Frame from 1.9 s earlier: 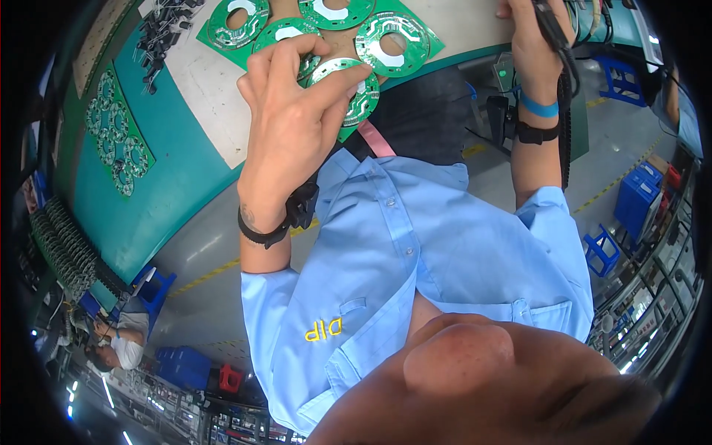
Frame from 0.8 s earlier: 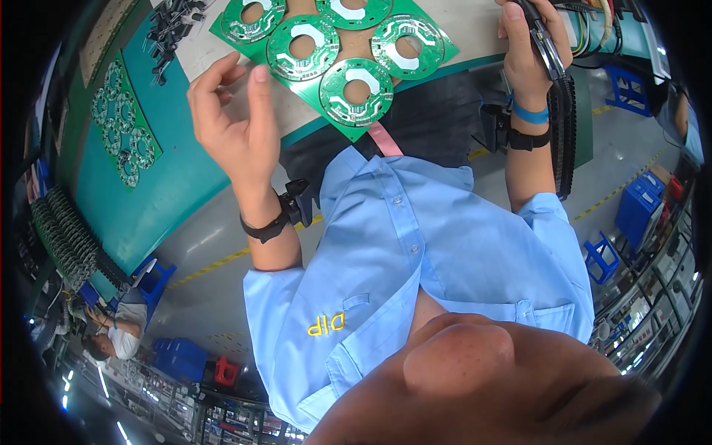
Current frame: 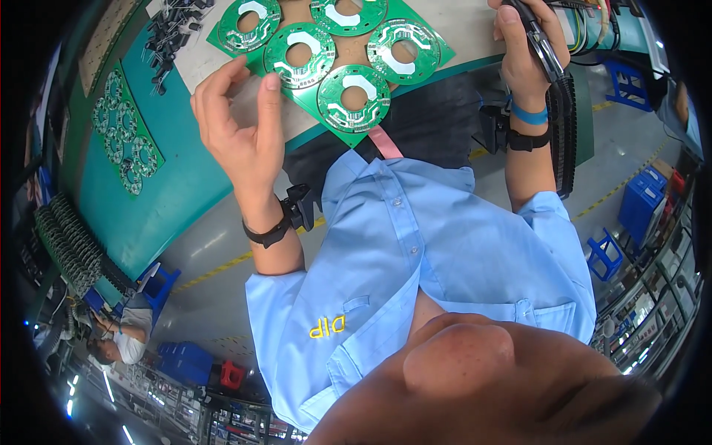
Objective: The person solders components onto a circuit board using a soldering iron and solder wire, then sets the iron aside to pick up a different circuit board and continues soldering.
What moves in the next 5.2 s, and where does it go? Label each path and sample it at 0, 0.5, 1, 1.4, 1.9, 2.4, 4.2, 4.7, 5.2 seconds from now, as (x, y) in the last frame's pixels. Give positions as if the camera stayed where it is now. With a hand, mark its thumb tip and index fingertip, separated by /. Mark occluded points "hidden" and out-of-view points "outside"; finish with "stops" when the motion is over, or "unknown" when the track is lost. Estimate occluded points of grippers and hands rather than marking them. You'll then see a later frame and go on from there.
black soldering iron with solder feed tube: (532, 27) (521, 102) (501, 124) (498, 116) (495, 106) (496, 102) (508, 97) (511, 109) (555, 16)
left hand: (278, 75)/(250, 60) (286, 82)/(271, 61) (349, 94)/(362, 78) (355, 94)/(375, 78) stops
right hand: (506, 7)/outside (552, 138)/(541, 92) (501, 160)/(493, 110) (501, 150)/(487, 105) (510, 141)/(490, 99) (513, 137)/(491, 96) (523, 134)/(506, 93) (520, 152)/(511, 102) (540, 14)/outside

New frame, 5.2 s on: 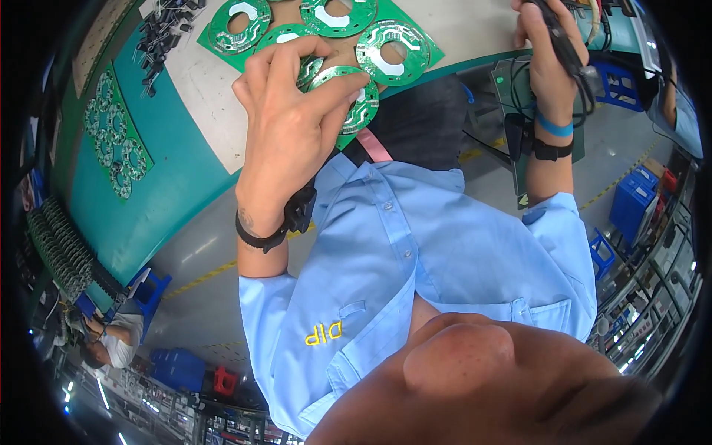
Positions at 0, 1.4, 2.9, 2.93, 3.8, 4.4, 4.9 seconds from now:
black soldering iron with solder feed tube: (547, 18) (497, 98) (453, 77) (452, 76) (446, 70) stops
left hand: (348, 99)/(362, 83) (307, 96)/(289, 59) (314, 66)/(314, 39) (314, 66)/(315, 39) unknown
right hand: (532, 17)/outside (504, 136)/(498, 87) (445, 112)/(435, 60) (445, 111)/(434, 59) (442, 105)/(432, 57) (441, 102)/(427, 56) unknown

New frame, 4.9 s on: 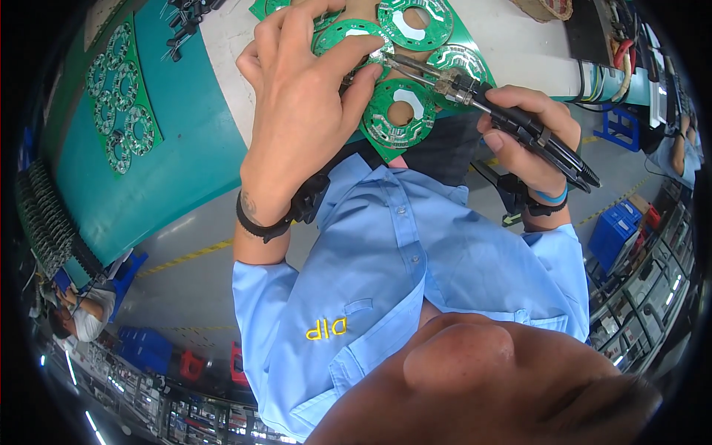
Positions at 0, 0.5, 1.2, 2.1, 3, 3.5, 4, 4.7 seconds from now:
black soldering iron with solder feed tube: (496, 107) (496, 107) (496, 107) (595, 92) (501, 101) (508, 97) (507, 101) (570, 104)
left hand: (367, 76)/(368, 48) (361, 75)/(365, 48) (360, 73)/(365, 46) (359, 74)/(368, 50) (370, 72)/(380, 49) (375, 72)/(388, 49) (376, 75)/(389, 51) (373, 73)/(380, 49)

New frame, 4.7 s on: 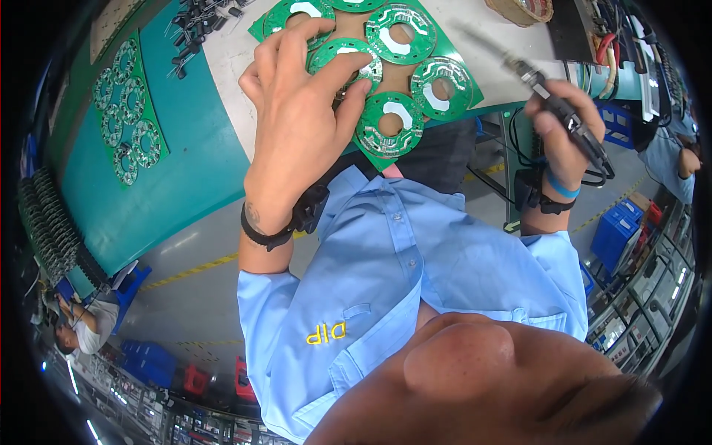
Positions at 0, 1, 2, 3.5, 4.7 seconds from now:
black soldering iron with solder feed tube: (547, 98) outside stops
left hand: (359, 86)/(364, 62) (288, 102)/(259, 72) (246, 84)/(219, 61) (246, 98)/(222, 92) (305, 91)/(291, 84)
right hand: (533, 118)/(539, 77) (587, 52)/(556, 8) (605, 133)/(605, 113) (624, 37)/(612, 26) (591, 152)/(580, 131)

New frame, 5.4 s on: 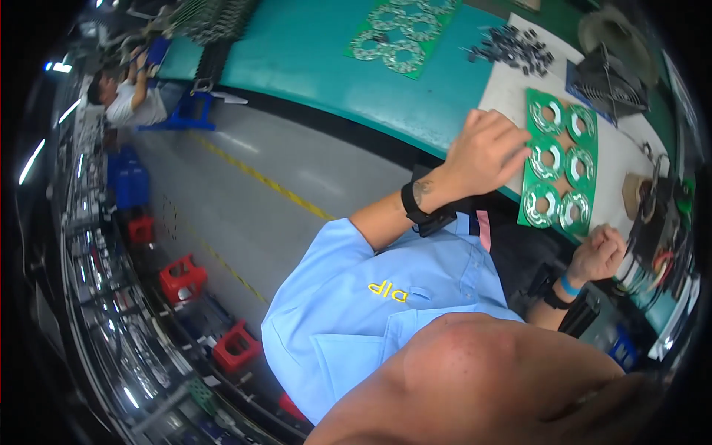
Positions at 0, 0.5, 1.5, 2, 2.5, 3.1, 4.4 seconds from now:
right hand: (611, 244)/(607, 232) (607, 230)/(603, 220) (606, 225)/(603, 216) (606, 226)/(603, 217) (605, 225)/(603, 217) (600, 225)/(598, 216) (592, 240)/(590, 230)

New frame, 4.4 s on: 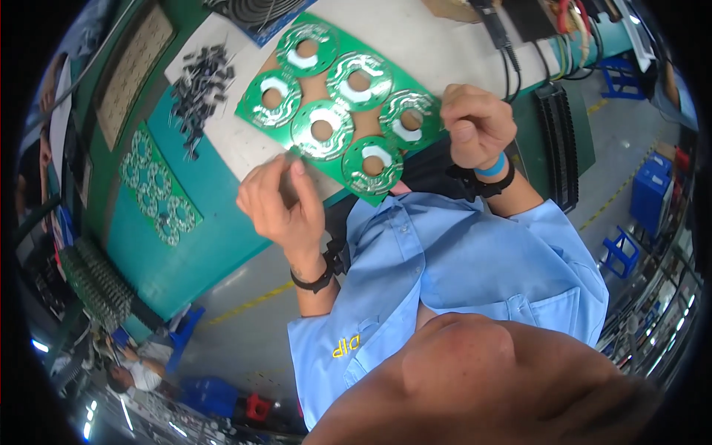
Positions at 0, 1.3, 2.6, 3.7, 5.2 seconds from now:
black soldering iron with solder feed tube: (489, 18) (489, 18) (489, 18) (489, 18) (491, 94)
left hand: (297, 164)/(285, 157) (285, 158)/(268, 152) (279, 155)/(264, 149) (288, 154)/(273, 148) (307, 200)/(279, 171)
right hand: (457, 127)/(447, 109) (425, 119)/(428, 113) (420, 114)/(419, 111) (430, 113)/(431, 108) (477, 119)/(505, 90)

